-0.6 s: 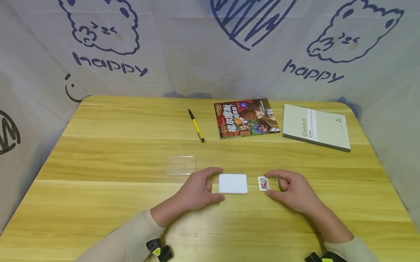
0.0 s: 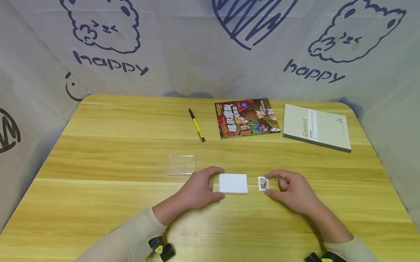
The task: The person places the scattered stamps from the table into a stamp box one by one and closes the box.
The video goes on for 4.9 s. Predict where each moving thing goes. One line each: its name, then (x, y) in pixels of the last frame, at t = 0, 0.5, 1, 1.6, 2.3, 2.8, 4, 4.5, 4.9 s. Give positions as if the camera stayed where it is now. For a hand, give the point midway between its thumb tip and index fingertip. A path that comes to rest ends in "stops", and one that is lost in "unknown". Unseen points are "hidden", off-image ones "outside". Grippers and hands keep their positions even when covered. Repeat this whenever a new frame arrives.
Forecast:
white stamp with red picture: (263, 183) (264, 183) (252, 178) (234, 180) (229, 182) stops
right hand: (261, 182) (260, 181) (250, 178) (232, 179) (228, 180) (228, 178) (240, 177) (257, 177) (268, 178)

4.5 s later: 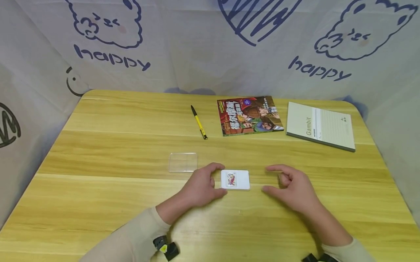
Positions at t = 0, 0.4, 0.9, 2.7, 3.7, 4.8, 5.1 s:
small tan stamp: (285, 179) (285, 179) (285, 179) (282, 185) (272, 180) (246, 180) (246, 180)
right hand: (259, 176) (270, 177) (277, 178) (277, 182) (267, 179) (244, 180) (243, 179)

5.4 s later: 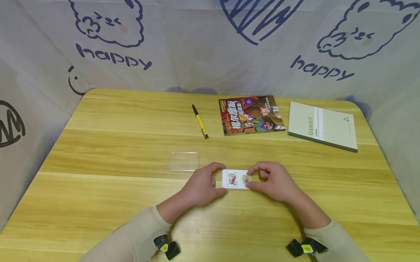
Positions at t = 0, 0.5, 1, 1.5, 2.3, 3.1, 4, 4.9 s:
clear plastic box lid: (184, 162) (184, 162) (184, 162) (184, 162) (184, 162) (185, 163) (207, 169) (236, 176)
left hand: (224, 177) (224, 177) (224, 177) (224, 177) (188, 164) (179, 163) (201, 170) (228, 174)

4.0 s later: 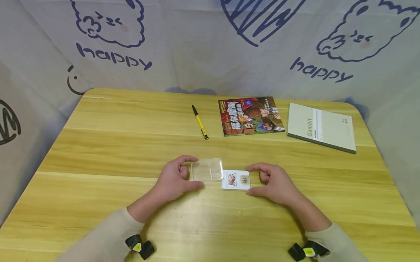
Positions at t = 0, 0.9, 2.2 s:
clear plastic box lid: (207, 170) (236, 176) (236, 179)
left hand: (200, 171) (227, 175) (226, 178)

